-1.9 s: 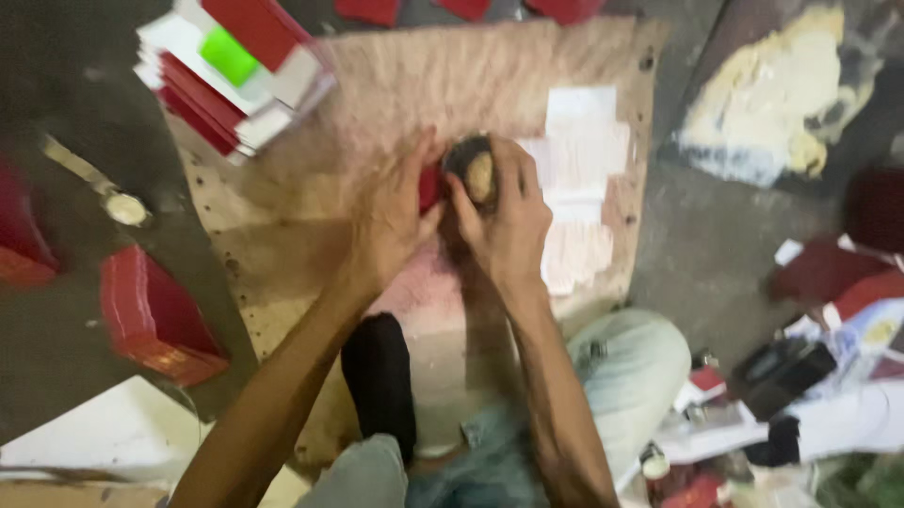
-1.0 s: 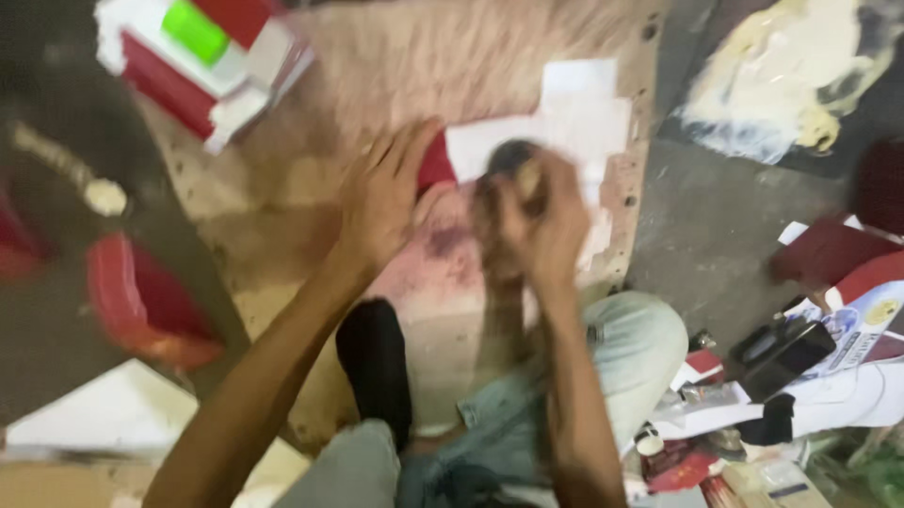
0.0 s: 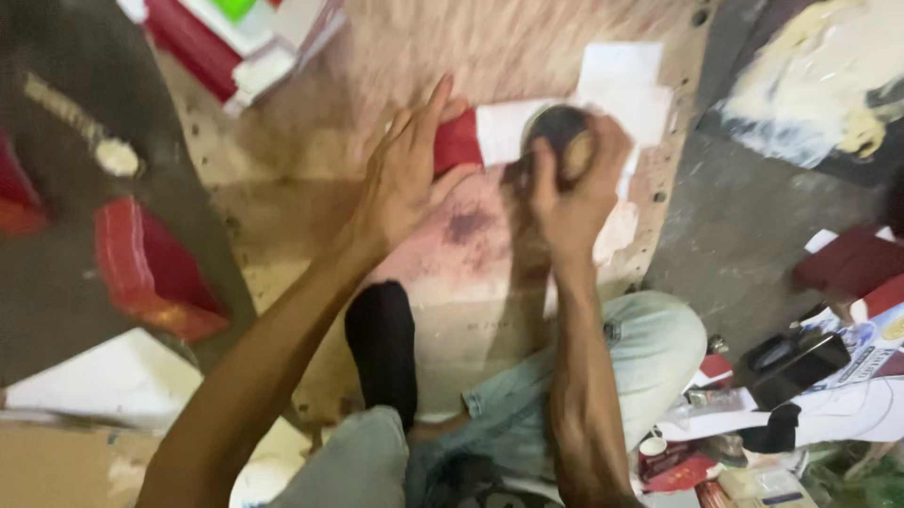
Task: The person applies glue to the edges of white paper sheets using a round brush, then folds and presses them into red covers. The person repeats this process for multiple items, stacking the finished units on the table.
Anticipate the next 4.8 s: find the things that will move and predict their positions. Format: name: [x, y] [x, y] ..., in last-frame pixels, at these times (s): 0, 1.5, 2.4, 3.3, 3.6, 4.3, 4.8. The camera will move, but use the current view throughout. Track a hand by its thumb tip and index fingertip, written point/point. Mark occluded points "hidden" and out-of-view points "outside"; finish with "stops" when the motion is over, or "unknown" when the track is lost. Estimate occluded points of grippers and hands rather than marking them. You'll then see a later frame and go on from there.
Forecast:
round glue brush with wooden handle: [561, 144] [668, 96] stops
stack of red and white paper blanks: [483, 135] [492, 137] [744, 138] outside outside hidden hidden
stack of red and white paper blanks: hidden hidden [528, 123] [227, 61] [6, 16] stops
stack of red and white paper blanks: hidden hidden hidden hidden hidden outside [466, 241]
small bright green container: [234, 7] [234, 7] [234, 7] [234, 7] outside outside outside
left hand: [489, 169]/[450, 53] [469, 173]/[457, 133] [500, 132]/[510, 100] unknown
right hand: [536, 124]/[588, 88] [487, 188]/[577, 104] [727, 171]/[808, 153] unknown

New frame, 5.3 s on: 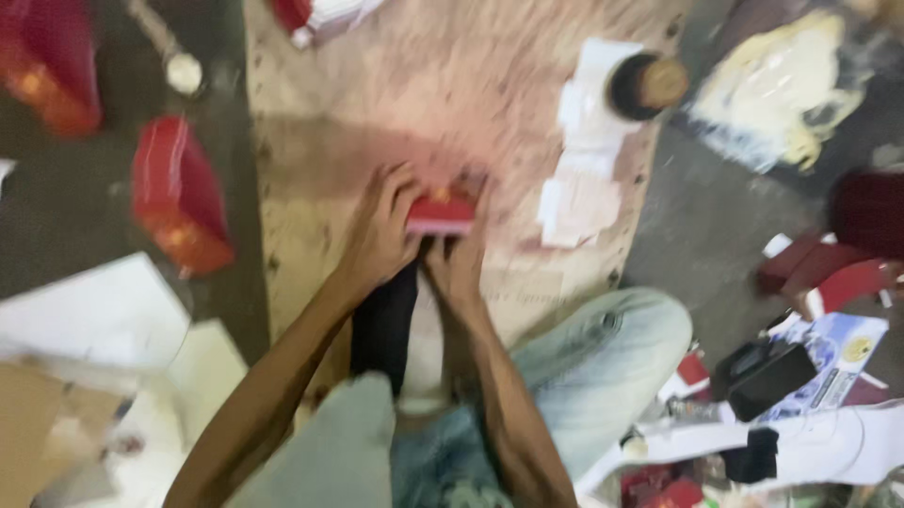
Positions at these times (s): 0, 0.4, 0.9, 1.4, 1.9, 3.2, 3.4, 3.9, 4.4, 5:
round glue brush with wooden handle: [647, 85] [647, 85] [647, 85] [647, 85] [647, 85] [647, 85] [647, 85] [644, 84] [784, 157] [576, 245]
stack of red and white paper blanks: [441, 213] [439, 213] [436, 222] [450, 226] [466, 226] [494, 197] [488, 190] [490, 202] [492, 200] [496, 197]
left hand: [445, 228]/[444, 181] [426, 213]/[428, 181] [442, 225]/[440, 225] [452, 242]/[446, 221] [454, 243]/[438, 203] [449, 253]/[488, 221] [442, 246]/[483, 226] [458, 246]/[474, 225] [483, 236]/[484, 223] [483, 232]/[478, 159]
right hand: [436, 193]/[481, 147] [434, 196]/[453, 170] [465, 239]/[468, 228] [477, 237]/[477, 237] [474, 236]/[480, 231] [497, 204]/[552, 185] [493, 203]/[542, 169] [653, 50]/[729, 9] [765, 133]/[802, 124] [544, 234]/[580, 202]

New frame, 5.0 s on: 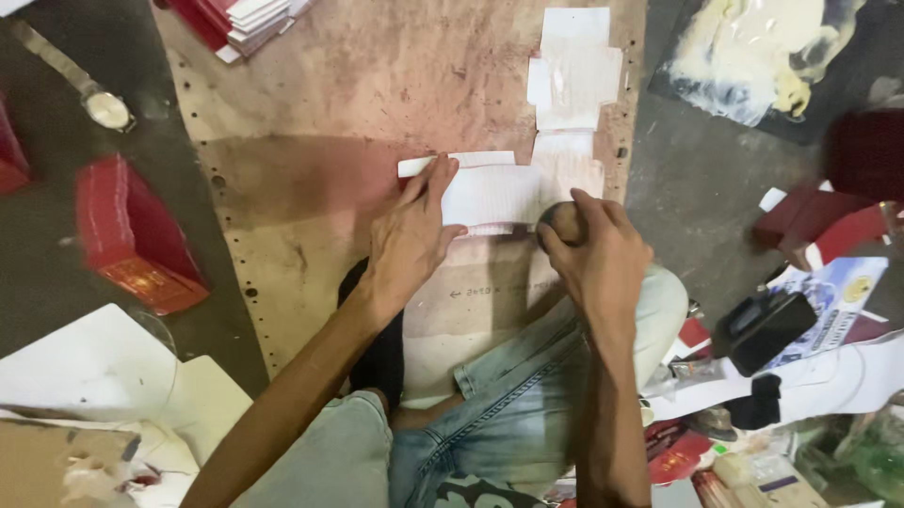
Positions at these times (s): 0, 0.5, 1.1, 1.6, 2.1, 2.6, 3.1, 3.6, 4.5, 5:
round glue brush with wooden handle: [562, 226] [487, 181] [558, 202] [765, 113] [540, 224] [484, 168] [556, 192] [577, 219] [489, 217] [744, 103]
left hand: [462, 230]/[446, 154] [452, 228]/[444, 159] [442, 228]/[484, 204] [432, 233]/[472, 203] [461, 229]/[447, 157] [439, 232]/[440, 159] [439, 236]/[486, 204] [442, 238]/[483, 207] [447, 229]/[445, 175] [448, 200]/[466, 166]
right hand: [526, 224]/[560, 186] [483, 205]/[508, 173] [540, 202]/[550, 176] [761, 101]/[821, 82] [500, 226]/[524, 191] [477, 198]/[503, 167] [534, 212]/[558, 188] [547, 209]/[585, 194] [493, 218]/[540, 190] [554, 205]/[561, 166]

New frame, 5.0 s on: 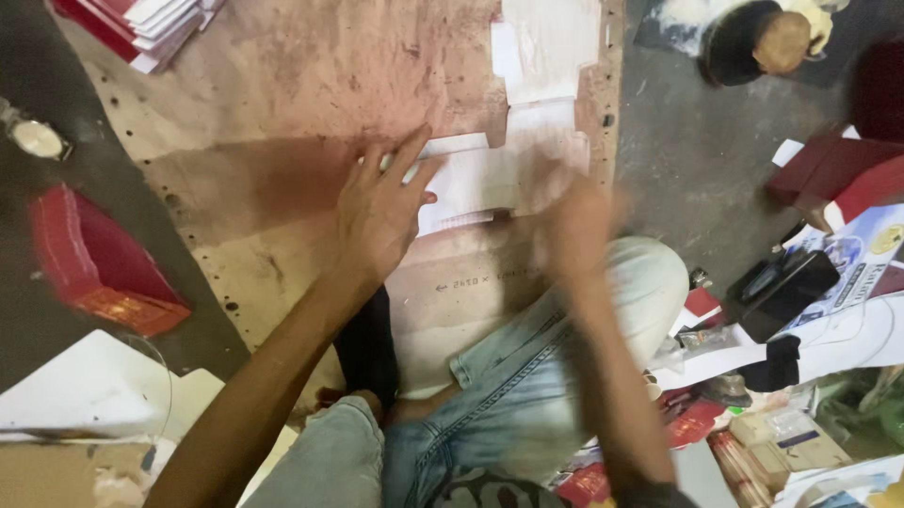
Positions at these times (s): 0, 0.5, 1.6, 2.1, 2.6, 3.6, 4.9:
stack of red and white paper blanks: [455, 181] [455, 182] [402, 248] [362, 239] [386, 249] [370, 244] [372, 258]
left hand: [424, 187]/[438, 150] [431, 190]/[446, 135] [352, 312]/[354, 255] [345, 279]/[326, 227] [345, 264]/[333, 235] [350, 258]/[323, 225] [349, 264]/[334, 236]
right hand: [539, 184]/[543, 140] [468, 250]/[496, 195] [403, 263]/[416, 245] [416, 263]/[436, 235] [416, 248]/[412, 232] [407, 238]/[397, 227] [400, 235]/[398, 218]

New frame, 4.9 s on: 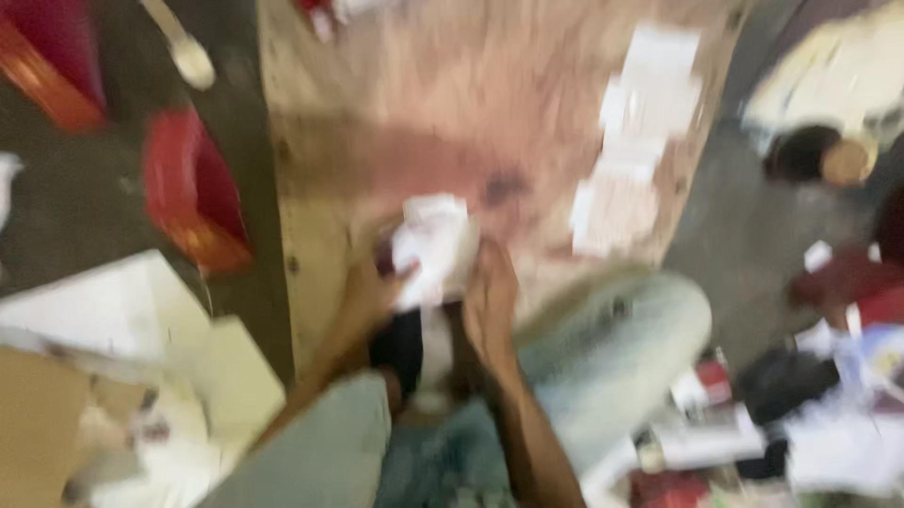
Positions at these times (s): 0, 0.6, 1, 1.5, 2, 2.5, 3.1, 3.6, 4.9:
stack of red and white paper blanks: [428, 258] [403, 216] [413, 219] [402, 209] [399, 217] [424, 241] [384, 214] [346, 197] [401, 226]
pile of folded red paper covers: [441, 209] [442, 263] [438, 266] [443, 256] [436, 273] [439, 257] [443, 238] [444, 237] hidden
left hand: [406, 259]/[397, 229] [403, 251]/[390, 224] [398, 247]/[386, 217] [398, 247]/[391, 222] [408, 257]/[390, 224] [401, 251]/[391, 219] [368, 230]/[353, 193] [333, 223]/[326, 208] [396, 244]/[378, 218]
right hand: [464, 243]/[461, 229] [461, 262]/[460, 245] [458, 256]/[459, 247] [464, 270]/[461, 251] [462, 262]/[463, 240] [464, 263]/[467, 244] [503, 352]/[506, 326] [483, 248]/[492, 227] [452, 250]/[451, 233]

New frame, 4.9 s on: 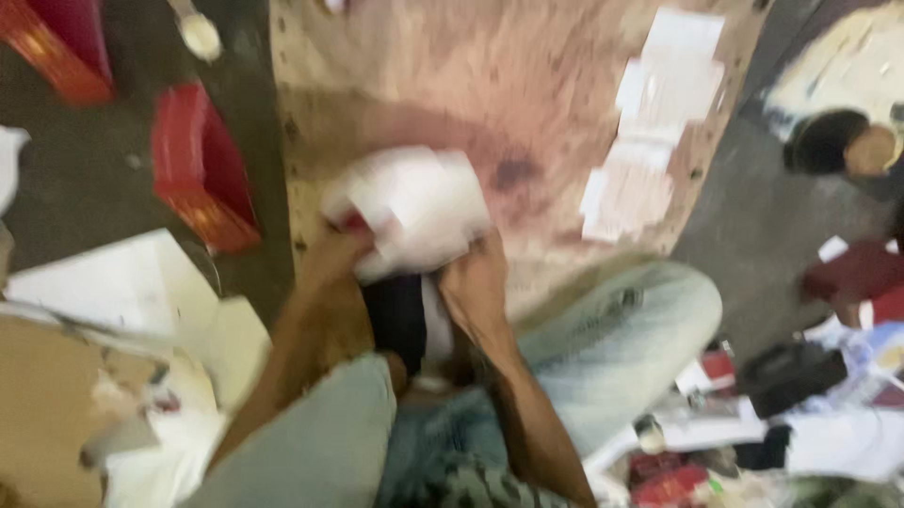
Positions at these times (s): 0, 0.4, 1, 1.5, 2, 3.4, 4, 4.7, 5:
stack of red and white paper blanks: [410, 209] [399, 189] [400, 197] [427, 236] [429, 231] [419, 218] [403, 193] [412, 199] [390, 192]
pile of folded red paper covers: hidden [451, 213] [447, 228] [444, 183] [443, 182] hidden [454, 219] [457, 215] [448, 232]
left hand: [405, 227]/[387, 201] [392, 216]/[375, 194] [359, 205]/[347, 175] [394, 224]/[386, 206] [408, 227]/[393, 202] [401, 222]/[386, 192] [388, 211]/[379, 189] stops
right hand: [462, 235]/[460, 218] [458, 242]/[463, 227] [467, 258]/[474, 231] [466, 237]/[464, 216] [469, 235]/[467, 216] [462, 236]/[462, 221] [458, 241]/[458, 218] [455, 244]/[457, 216] [449, 240]/[459, 212]

